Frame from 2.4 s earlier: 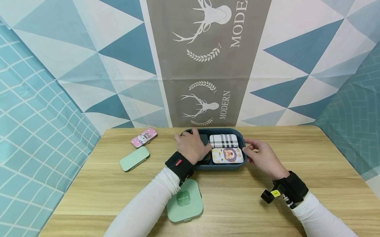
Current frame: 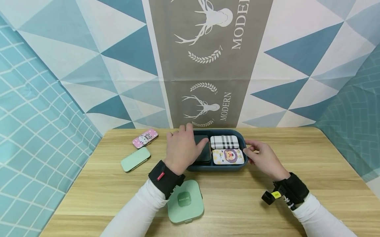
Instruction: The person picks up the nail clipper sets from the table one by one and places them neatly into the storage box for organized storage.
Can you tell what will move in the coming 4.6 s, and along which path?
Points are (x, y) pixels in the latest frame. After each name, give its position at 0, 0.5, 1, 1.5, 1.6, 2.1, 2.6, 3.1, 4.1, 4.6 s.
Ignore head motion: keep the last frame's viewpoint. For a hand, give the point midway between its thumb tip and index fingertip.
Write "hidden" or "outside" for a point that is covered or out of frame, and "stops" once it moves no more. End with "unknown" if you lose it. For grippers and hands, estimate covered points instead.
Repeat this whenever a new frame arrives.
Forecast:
left hand: (195, 136) (190, 134) (184, 134) (176, 134) (173, 134) (159, 135) (145, 136) (136, 138) (133, 149) (134, 155)

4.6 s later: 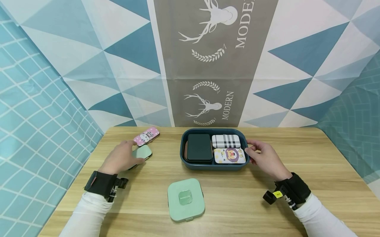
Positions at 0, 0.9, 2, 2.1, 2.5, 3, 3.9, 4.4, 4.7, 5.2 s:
mint green oblong nail clipper case: (140, 155) (140, 154) (141, 155) (142, 154) (142, 154) (143, 154) (143, 151) (144, 149) (145, 147) (147, 146)

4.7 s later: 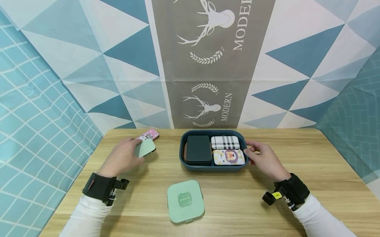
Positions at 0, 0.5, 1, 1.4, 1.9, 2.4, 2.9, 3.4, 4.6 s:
mint green oblong nail clipper case: (142, 149) (145, 148) (147, 147) (149, 146) (153, 145) (158, 144) (165, 142) (171, 141) (186, 139)
left hand: (137, 150) (139, 149) (142, 148) (145, 147) (149, 146) (154, 145) (161, 144) (167, 143) (182, 140)

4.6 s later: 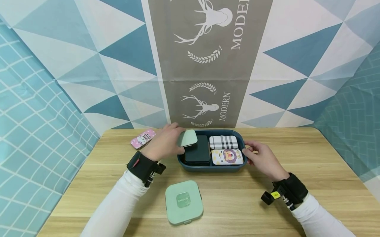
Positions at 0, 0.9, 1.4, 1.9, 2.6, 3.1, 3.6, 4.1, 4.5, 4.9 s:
mint green oblong nail clipper case: (184, 139) (192, 138) (195, 138) stops
left hand: (180, 140) (189, 140) (192, 140) (193, 140) stops

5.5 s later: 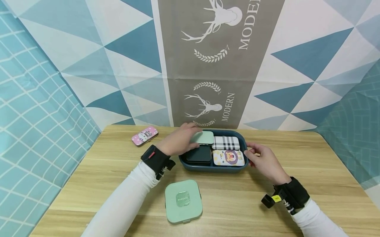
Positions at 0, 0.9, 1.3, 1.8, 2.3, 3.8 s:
left hand: (198, 138) (193, 134) (188, 132) (184, 130) (178, 128) (165, 127)

